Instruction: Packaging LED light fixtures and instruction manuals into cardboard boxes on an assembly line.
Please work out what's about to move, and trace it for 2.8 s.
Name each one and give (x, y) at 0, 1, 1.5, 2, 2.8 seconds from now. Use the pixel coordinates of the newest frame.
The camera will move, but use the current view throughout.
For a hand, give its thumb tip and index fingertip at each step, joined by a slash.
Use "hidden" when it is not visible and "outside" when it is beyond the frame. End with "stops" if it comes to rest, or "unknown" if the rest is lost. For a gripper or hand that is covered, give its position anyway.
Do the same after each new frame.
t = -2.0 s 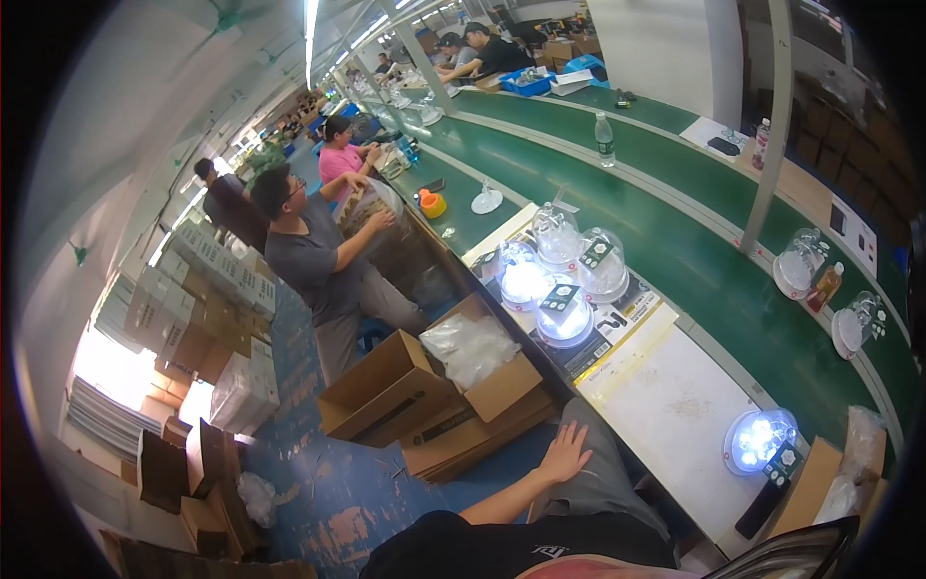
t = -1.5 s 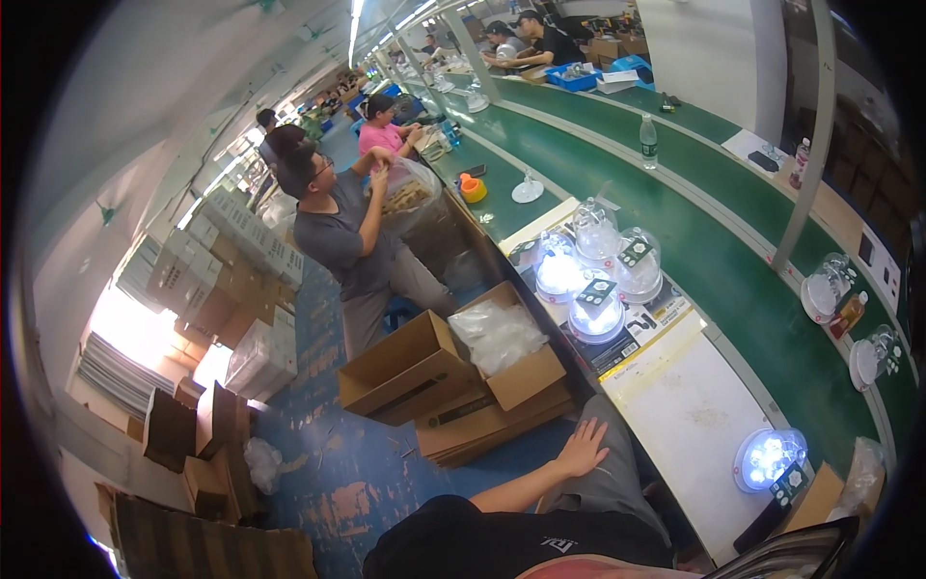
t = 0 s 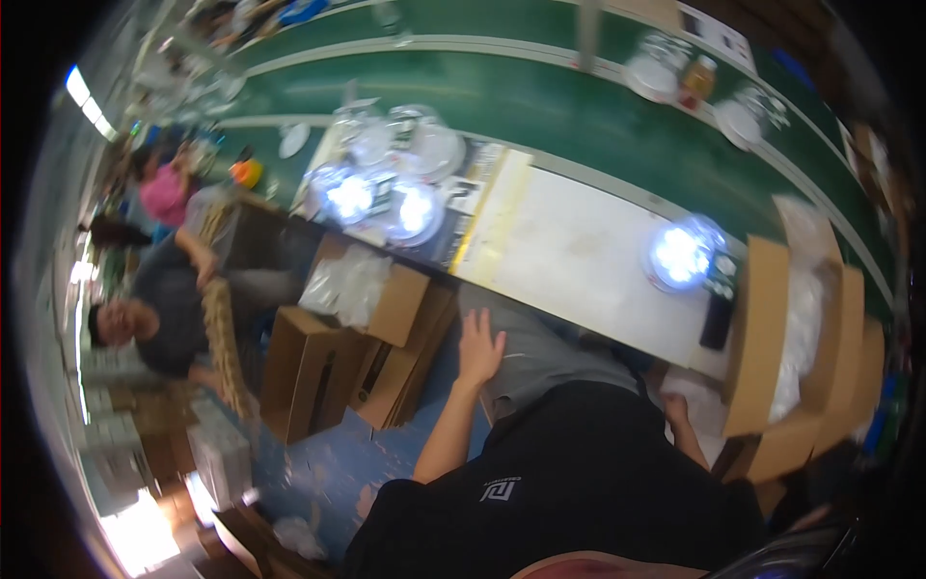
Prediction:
right hand: (658, 390)/(660, 402) (654, 352)/(651, 360) (720, 241)/(725, 223) (715, 233)/(718, 217) (725, 223)/(726, 210)

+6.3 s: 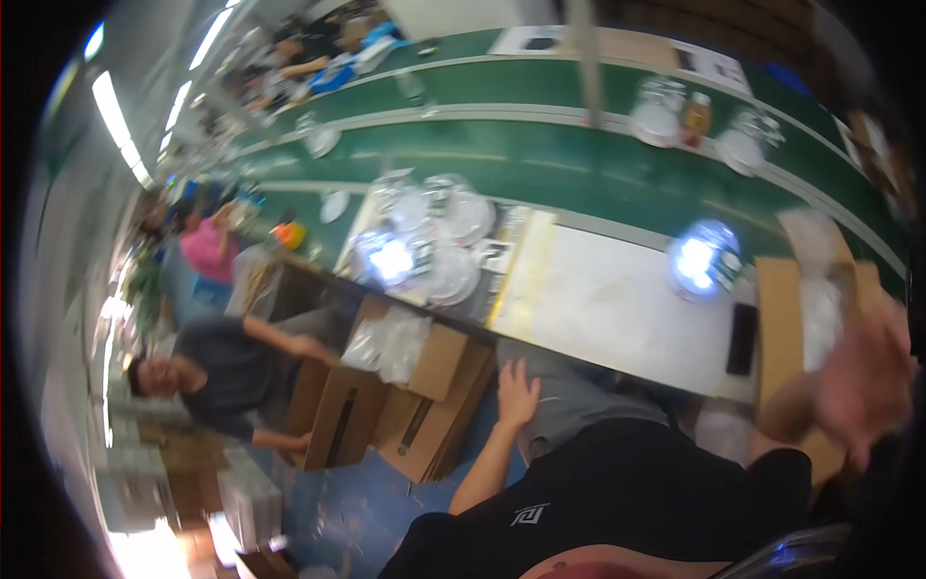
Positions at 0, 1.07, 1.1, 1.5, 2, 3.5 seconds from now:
left hand: (537, 379)/(520, 358) (524, 398)/(514, 371) (524, 403)/(515, 374) (525, 459)/(547, 405) (535, 460)/(566, 398) (535, 459)/(561, 395)

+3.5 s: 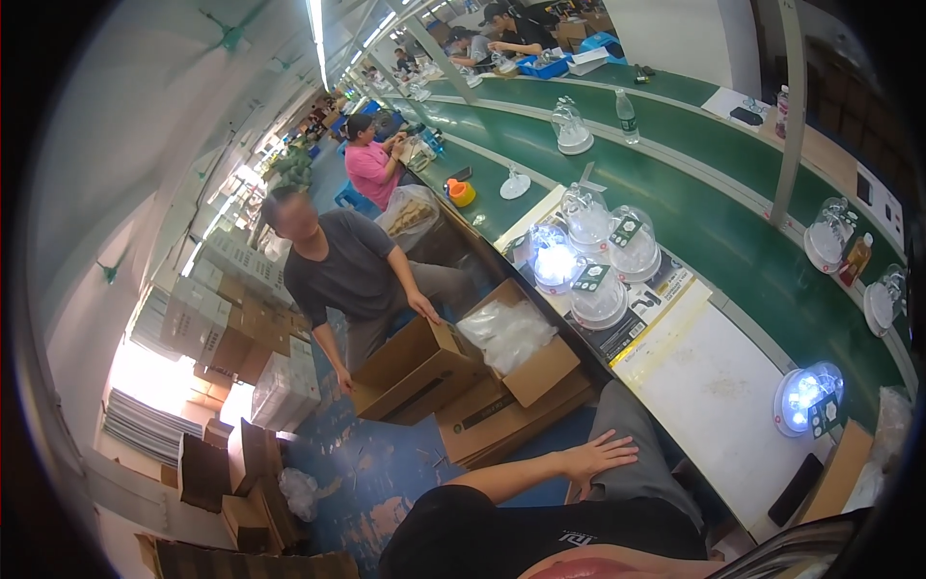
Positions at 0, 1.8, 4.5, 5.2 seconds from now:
right hand: (701, 526)/(700, 534) (711, 551)/(706, 553) unknown

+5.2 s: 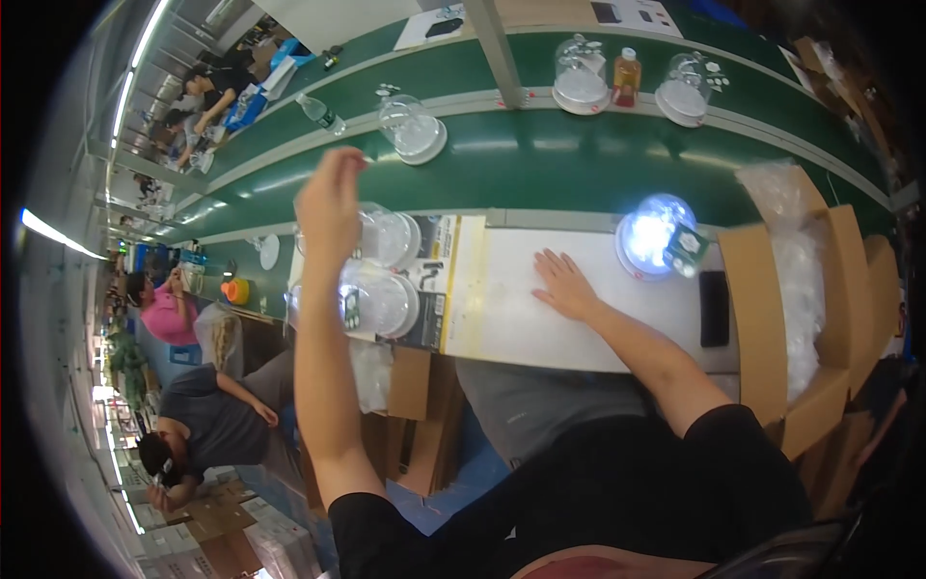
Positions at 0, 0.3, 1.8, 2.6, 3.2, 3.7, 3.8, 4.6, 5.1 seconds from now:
clear dome LED lamp with white base and green tag: (411, 129) (419, 125) (515, 329) (518, 394) (524, 428) (546, 414) (529, 414) (498, 399) (443, 419)
left hand: (347, 163)/(355, 158) (383, 132)/(384, 115) (443, 270)/(426, 293) (486, 424)/(451, 425) (573, 492)/(507, 469) (557, 512)/(511, 492) (513, 509)/(481, 483) (400, 425)/(414, 420) (387, 420)/(403, 395)
right hand: (536, 290)/(539, 264) (535, 302)/(537, 273) (526, 387)/(523, 349) (556, 430)/(542, 381) unknown

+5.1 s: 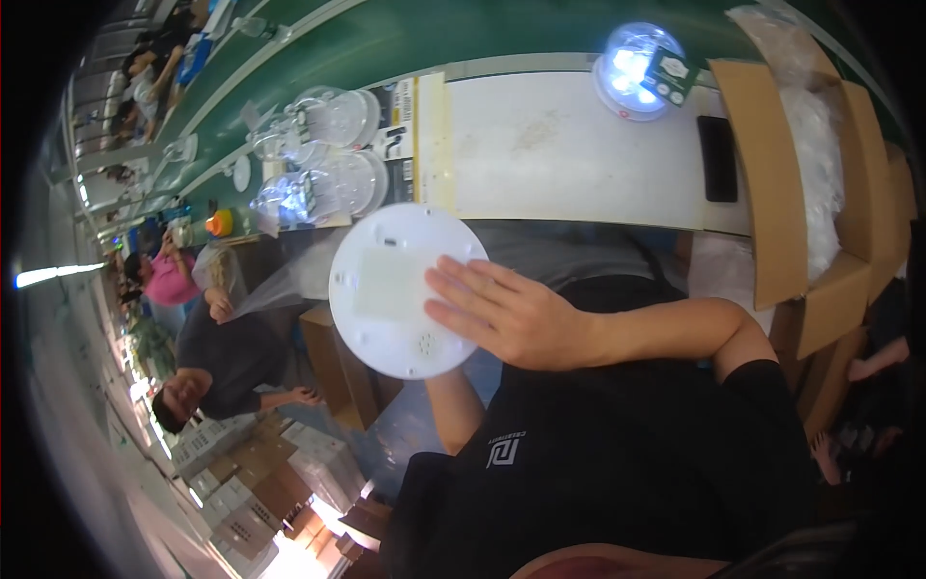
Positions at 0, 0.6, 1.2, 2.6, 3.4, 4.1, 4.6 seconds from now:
clear dome LED lamp with white base and green tag: (409, 289) (414, 300) (431, 233) (427, 286) (440, 147) (403, 89) (391, 93)
left hand: (362, 303)/(376, 272) (407, 304)/(414, 274) (367, 287)/(383, 271) (380, 333)/(359, 315) (399, 115)/(397, 104) (375, 82)/(360, 70) (442, 170)/(437, 158)
right hand: (481, 322)/(440, 296) (476, 340)/(434, 319) (494, 248)/(479, 203) (502, 312)/(462, 301) (555, 218)/(545, 207) (572, 200)/(560, 203) (578, 194)/(567, 195)

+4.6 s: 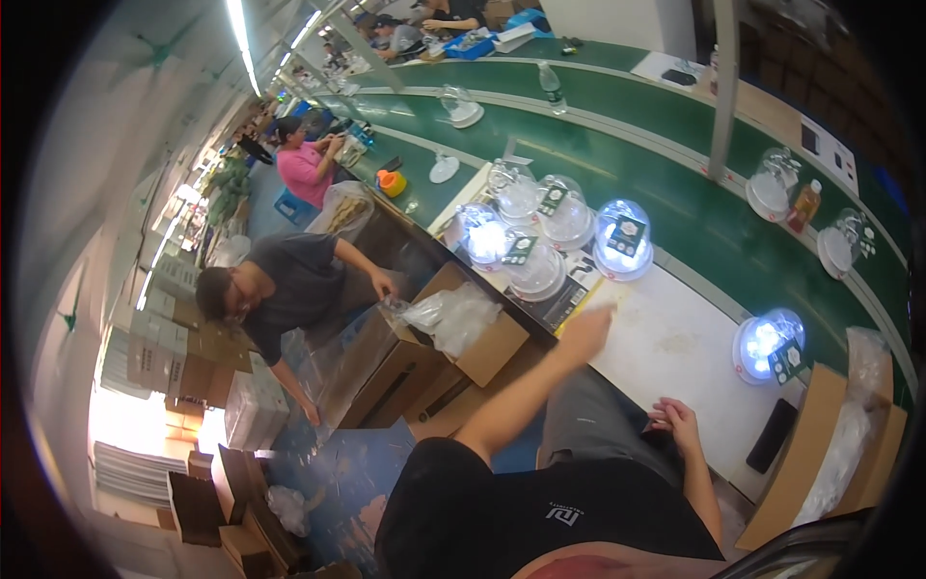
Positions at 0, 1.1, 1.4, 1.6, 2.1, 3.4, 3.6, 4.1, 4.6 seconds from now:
left hand: (607, 319)/(609, 308) (589, 383)/(588, 383) (588, 383)/(587, 382) (588, 383)/(587, 384) (564, 342)/(565, 332) (578, 373)/(581, 353) (585, 388)/(590, 371) (588, 390)/(592, 377) (580, 396)/(583, 382)
right hand: (668, 403)/(659, 399) (666, 406)/(665, 404) (661, 409)/(662, 407) (662, 409)/(664, 409) (663, 409)/(666, 409) (663, 400)/(655, 402) (670, 398)/(662, 401) (788, 318)/(800, 307) (796, 328)/(800, 319)

